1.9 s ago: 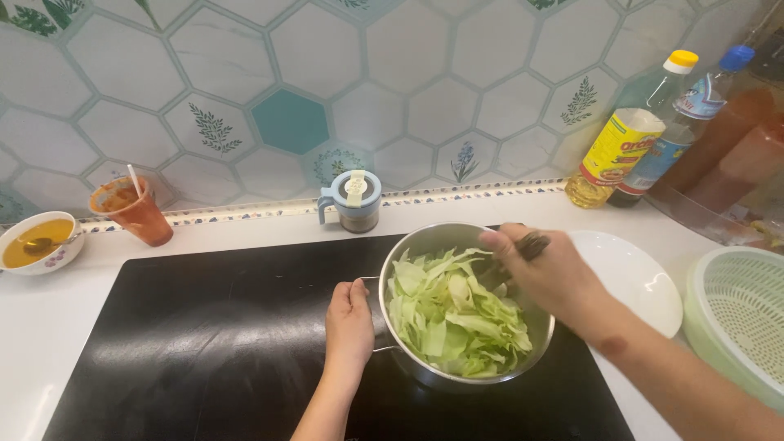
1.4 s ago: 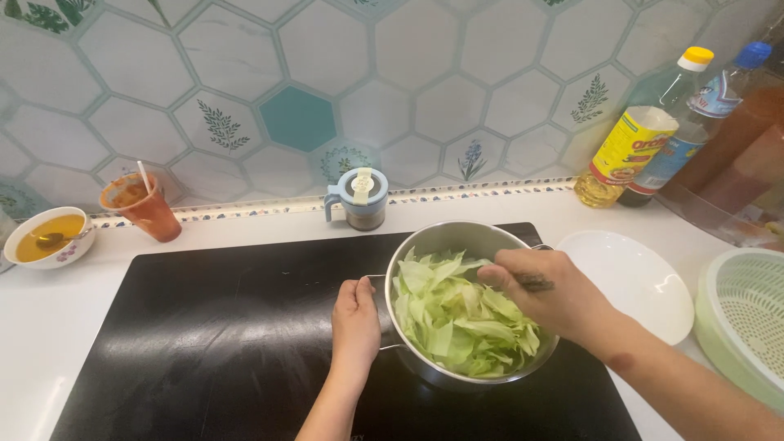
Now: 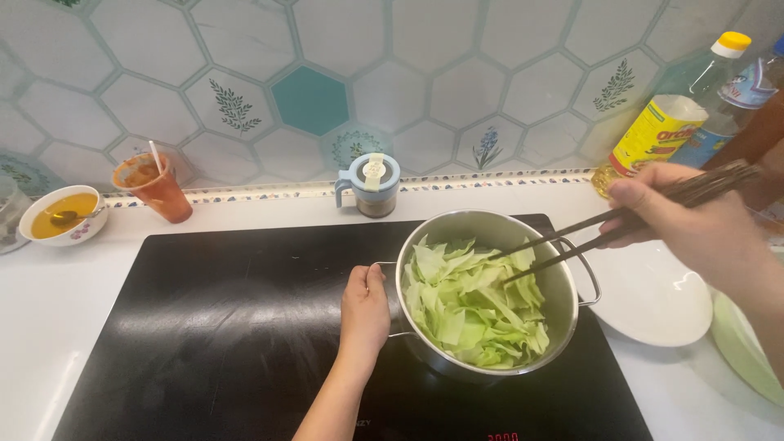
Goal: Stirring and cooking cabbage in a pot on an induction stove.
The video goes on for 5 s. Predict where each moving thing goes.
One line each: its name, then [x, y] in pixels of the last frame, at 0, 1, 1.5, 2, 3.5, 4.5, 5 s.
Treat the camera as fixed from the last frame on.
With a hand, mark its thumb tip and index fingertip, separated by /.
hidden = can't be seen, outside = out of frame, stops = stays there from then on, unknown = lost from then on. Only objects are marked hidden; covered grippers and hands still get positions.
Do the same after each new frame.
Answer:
pair of long dark chopsticks: [625, 224] [492, 282] [530, 231] [506, 287] [502, 262] [515, 253] [552, 241]
right hand: [614, 189]/[613, 210] [482, 269]/[488, 273] [516, 215]/[524, 233] [483, 302]/[502, 295] [476, 272]/[490, 265] [481, 244]/[505, 252] [524, 227]/[533, 239]

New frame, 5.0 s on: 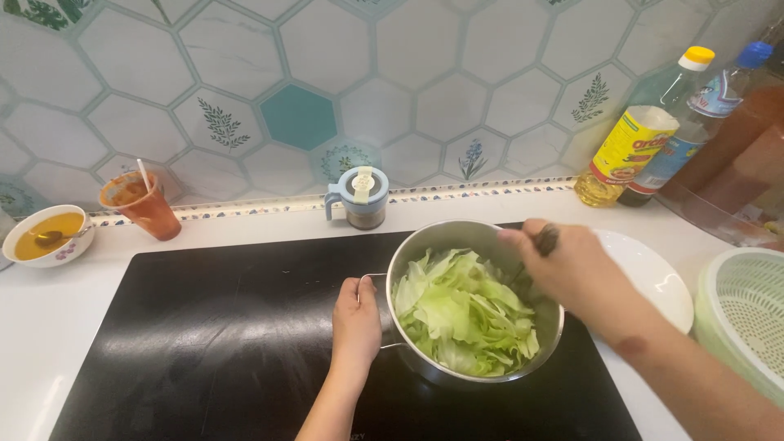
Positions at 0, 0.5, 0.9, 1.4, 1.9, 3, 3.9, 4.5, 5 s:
pair of long dark chopsticks: [537, 251] [542, 259] [592, 235] [545, 275] [513, 305] [532, 250] [573, 266] [572, 282] [565, 247]
right hand: [509, 238]/[518, 249] [505, 227]/[519, 246] [564, 204]/[584, 226] [537, 269]/[547, 263] [506, 317]/[516, 306] [510, 241]/[528, 251] [556, 248]/[563, 258] [545, 259]/[566, 273] [548, 230]/[557, 246]

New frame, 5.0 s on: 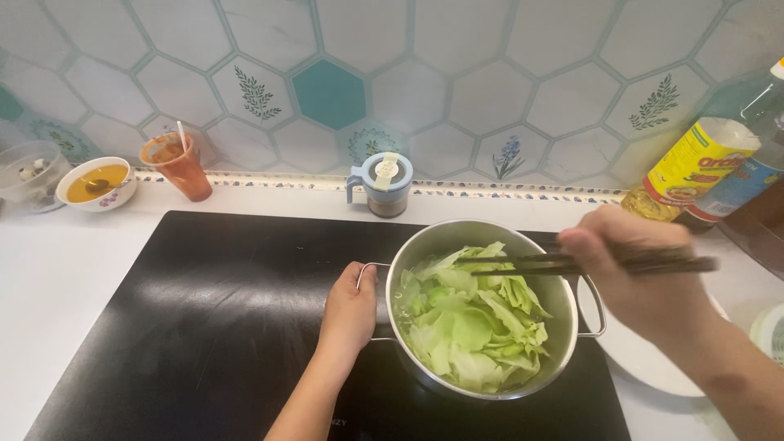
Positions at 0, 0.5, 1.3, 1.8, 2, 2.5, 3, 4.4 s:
pair of long dark chopsticks: [582, 263] [557, 289] [547, 243] [577, 244] [533, 269] [567, 252] [612, 232] [534, 273]
right hand: [564, 241]/[573, 261] [535, 303]/[544, 301] [533, 225]/[549, 239] [556, 221]/[568, 241] [504, 250]/[526, 263] [546, 210]/[562, 233] [592, 187]/[589, 220] [514, 258]/[533, 271]

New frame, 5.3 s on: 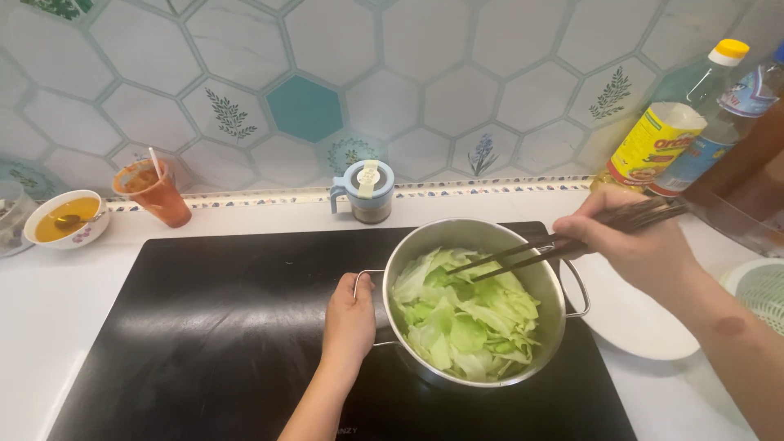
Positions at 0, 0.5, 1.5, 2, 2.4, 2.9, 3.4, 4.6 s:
pair of long dark chopsticks: [566, 243] [525, 254] [690, 309] [744, 252] [688, 265] [621, 283] [550, 185] [550, 185]
seasoning jar with blue flip lid: [369, 192] [369, 192] [369, 192] [369, 192] [369, 192] [369, 192] [364, 191] [398, 184]
left hand: [364, 275]/[369, 289] [365, 275]/[370, 289] outside outside unknown
right hand: [567, 223]/[572, 231] [535, 243]/[536, 250] [655, 216]/[635, 241] [780, 195]/[726, 223] [623, 297]/[641, 289] [676, 285]/[670, 271] [531, 207]/[522, 200] [421, 178]/[429, 173]

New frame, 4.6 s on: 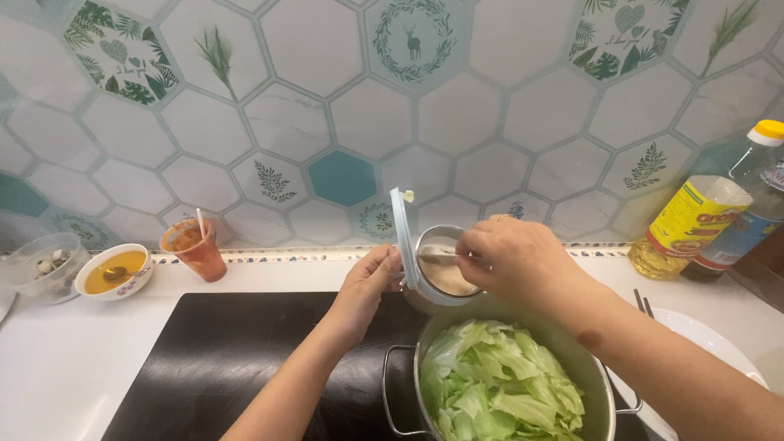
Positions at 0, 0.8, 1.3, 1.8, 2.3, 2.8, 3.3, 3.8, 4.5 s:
pair of long dark chopsticks: [644, 306] [644, 306] [644, 306] [644, 306] [644, 306] [644, 306] [644, 306] [727, 292] outside
seasoning jar with blue flip lid: [439, 267] [413, 265] [435, 270] [446, 272] [421, 265] [452, 259] [409, 245] [406, 254] [406, 261]
small cream seasoning spoon: [443, 256] [516, 322] [516, 282] [462, 273] [514, 371] [467, 248] hidden hidden hidden
left hand: [395, 253]/[412, 264] [369, 246]/[382, 259] [388, 251]/[401, 263] [402, 250]/[412, 267] [376, 248]/[387, 258] [398, 238]/[413, 241] [388, 235]/[387, 242] [379, 250]/[368, 260] [393, 354]/[392, 363]
right hand: [463, 264]/[470, 259] [545, 312]/[536, 314] [550, 285]/[545, 286] [480, 269]/[477, 268] [544, 349]/[539, 343] [493, 227]/[482, 216] [683, 349]/[656, 332] [703, 298]/[691, 299] [558, 415]/[569, 409]

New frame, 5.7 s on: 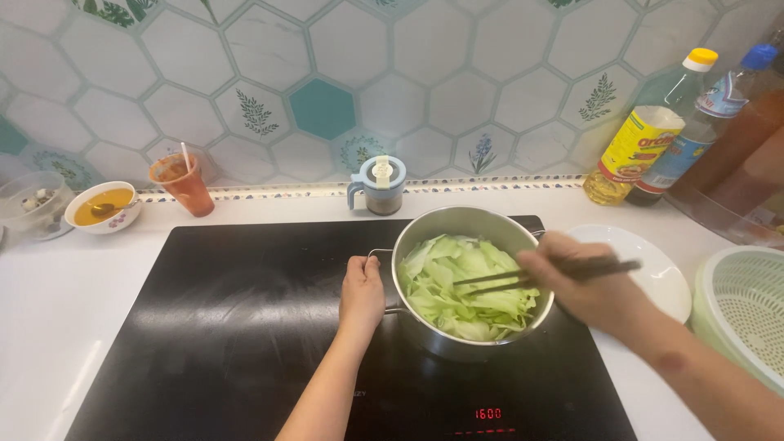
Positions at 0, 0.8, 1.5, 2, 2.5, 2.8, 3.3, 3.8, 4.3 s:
pair of long dark chopsticks: [548, 276] [509, 234] [494, 224] [472, 229] [488, 195] [485, 230] [477, 234] [495, 205] [494, 186]
right hand: [520, 267]/[538, 276] [508, 246]/[522, 254] [482, 250]/[492, 251] [464, 248]/[472, 254] [481, 223]/[490, 229] [458, 262]/[485, 259] [456, 263]/[481, 261] [477, 232]/[498, 238] [485, 218]/[499, 221]

